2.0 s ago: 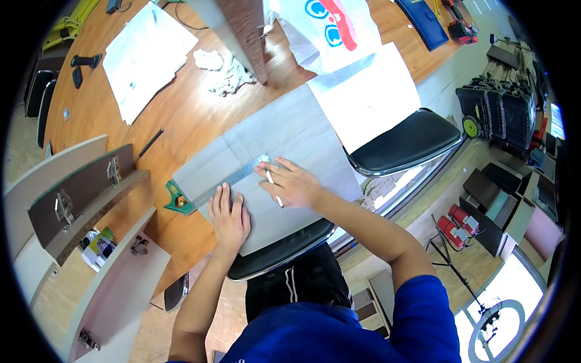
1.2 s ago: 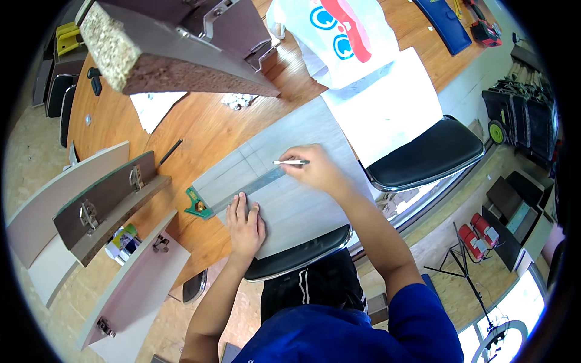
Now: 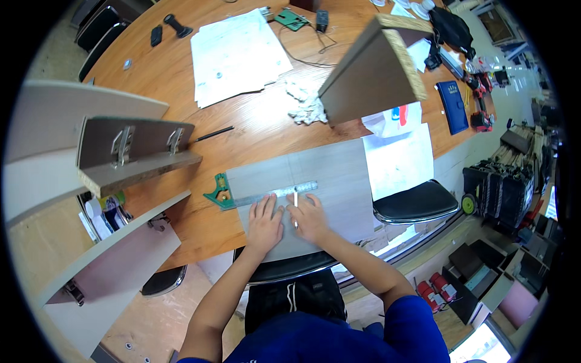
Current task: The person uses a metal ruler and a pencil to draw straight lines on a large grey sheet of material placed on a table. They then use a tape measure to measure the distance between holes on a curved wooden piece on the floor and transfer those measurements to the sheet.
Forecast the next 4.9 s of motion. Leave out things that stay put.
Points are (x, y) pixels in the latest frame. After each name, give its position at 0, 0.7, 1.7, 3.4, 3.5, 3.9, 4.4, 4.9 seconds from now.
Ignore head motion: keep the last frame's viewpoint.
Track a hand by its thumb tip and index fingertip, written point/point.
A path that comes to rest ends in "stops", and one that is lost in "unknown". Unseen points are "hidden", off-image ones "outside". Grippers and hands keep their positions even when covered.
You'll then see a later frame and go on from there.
combination square with green head and steel ruler: (261, 197) (268, 189) (256, 231) (260, 199) (257, 203) (258, 225) (263, 237) (261, 220)
white pen: (296, 206) (299, 196) (344, 230) (337, 200) (338, 198) (355, 197) (327, 218) (335, 200)
left hand: (280, 223)/(281, 208) (237, 189)/(238, 191) (223, 186)/(233, 193) (232, 151)/(234, 146) (227, 156)/(230, 151) (221, 193)/(224, 189) (217, 229)/(218, 221) (218, 231)/(219, 224)
right hand: (293, 219)/(289, 208) (299, 204)/(299, 186) (330, 244)/(335, 225) (328, 215)/(328, 196) (328, 214)/(329, 194) (348, 200)/(346, 188) (316, 226)/(313, 218) (319, 209)/(321, 195)

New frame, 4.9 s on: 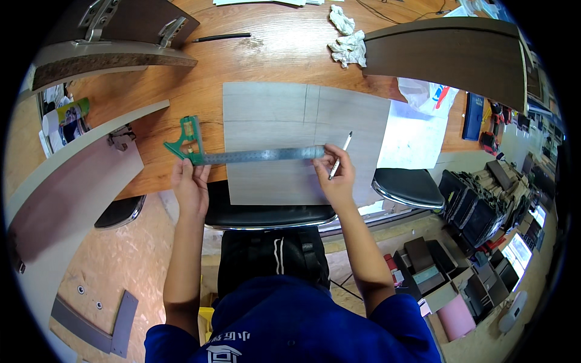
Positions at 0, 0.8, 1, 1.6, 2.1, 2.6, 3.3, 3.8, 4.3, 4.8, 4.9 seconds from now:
combination square with green head and steel ruler: (245, 156) (307, 168) (327, 167) (331, 152) (294, 168) (253, 136) (258, 128) (260, 126) stops
white pen: (340, 155) (335, 173) (349, 170) (356, 148) (369, 142) (301, 159) (298, 152) (300, 149) (301, 148) stops
left hand: (187, 161)/(190, 152) (272, 215)/(266, 204) (285, 216)/(286, 210) (310, 208)/(306, 212) (230, 192)/(231, 193) (197, 130)/(189, 137) (190, 109)/(184, 104) (262, 160)/(261, 134) (260, 156)/(261, 133) (196, 113)/(184, 112) (200, 110)/(191, 111)
right hand: (318, 160)/(326, 145) (317, 170)/(331, 155) (331, 165)/(342, 153) (339, 148)/(345, 135) (346, 142)/(363, 127) (297, 173)/(292, 156) (293, 162)/(290, 144) (295, 159)/(293, 142) stops

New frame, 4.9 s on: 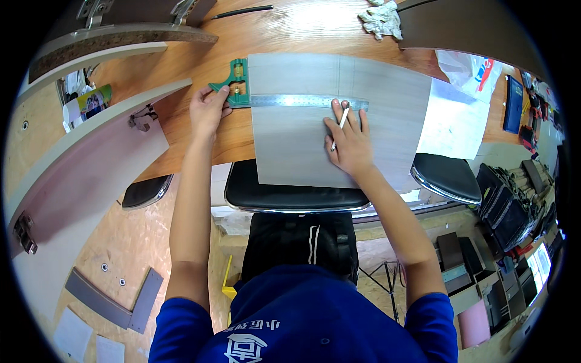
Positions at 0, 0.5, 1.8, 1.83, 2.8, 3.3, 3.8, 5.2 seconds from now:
white pen: (340, 127) (338, 127) (290, 128) (291, 129) (288, 127) (287, 126) (275, 122) (270, 122)
left hand: (226, 86)/(217, 89) (233, 88)/(219, 88) (235, 88)/(226, 80) (236, 88)/(226, 80) (234, 84)/(223, 87) (237, 86)/(223, 93) (238, 87)/(223, 90) (238, 88)/(226, 86)
right hand: (331, 136)/(329, 120) (329, 136)/(325, 120) (287, 142)/(281, 127) (287, 142)/(281, 126) (285, 140)/(280, 126) (285, 139)/(280, 125) (276, 137)/(269, 123) (273, 133)/(266, 124)

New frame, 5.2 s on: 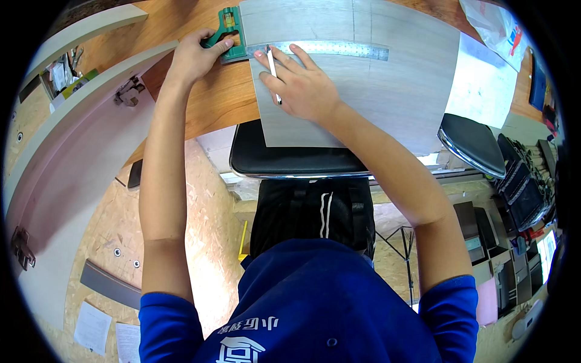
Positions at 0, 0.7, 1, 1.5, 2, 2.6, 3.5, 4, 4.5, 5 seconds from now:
white pen: (274, 75) (274, 75) (275, 75) (270, 75) (265, 74) (279, 74) (282, 70) (310, 68) (329, 70) (333, 68)
left hand: (233, 41)/(220, 42) (232, 38)/(223, 39) (240, 41)/(216, 43) (235, 42)/(219, 49) (224, 39)/(219, 46) (236, 40)/(229, 47) (259, 93)/(267, 65) (284, 90)/(284, 60) (312, 90)/(303, 60) (318, 90)/(308, 61)
right hand: (279, 88)/(270, 78) (279, 89)/(269, 78) (280, 87)/(271, 77) (276, 90)/(267, 76) (271, 92)/(264, 76) (284, 88)/(274, 76) (286, 88)/(273, 67) (311, 87)/(296, 67) (325, 84)/(310, 65) (323, 78)/(312, 59)

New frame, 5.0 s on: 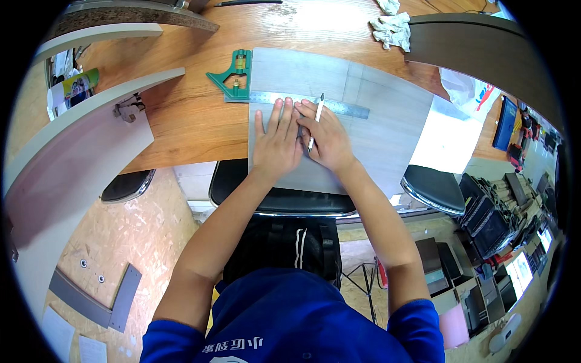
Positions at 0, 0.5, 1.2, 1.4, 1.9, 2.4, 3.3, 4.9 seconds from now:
white pen: (316, 123) (274, 74) (269, 74) (280, 68) (271, 76) (309, 78) (383, 99) (267, 74)
left hand: (298, 138)/(294, 112) (299, 140)/(296, 110) (295, 135)/(298, 109) (293, 131)/(297, 108) (292, 131)/(297, 110) (303, 132)/(306, 106) (303, 131)/(303, 106) (307, 132)/(305, 112)
right hand: (306, 130)/(299, 113) (266, 82)/(266, 81) (262, 78)/(262, 79) (270, 69)/(265, 70) (262, 81)/(264, 83) (302, 82)/(305, 83) (377, 100)/(378, 103) (260, 82)/(267, 81)

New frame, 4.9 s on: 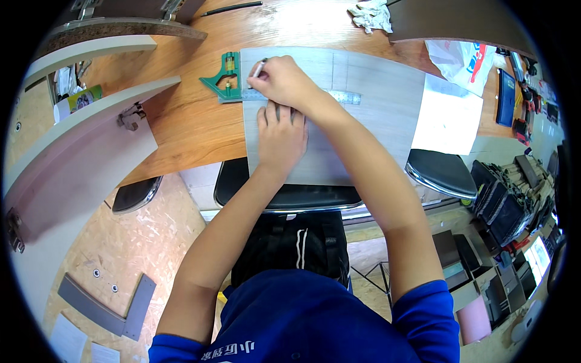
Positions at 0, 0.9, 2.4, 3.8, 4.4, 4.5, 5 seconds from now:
white pen: (257, 73) (342, 121) (387, 114) (380, 109) (378, 116) (379, 112) (379, 110)
left hand: (303, 125)/(298, 106) (303, 127)/(298, 100) (336, 128)/(341, 103) (344, 128)/(347, 108) stops
right hand: (251, 81)/(257, 80) (339, 124)/(331, 109) (374, 103)/(375, 95) (367, 105)/(368, 103) stops

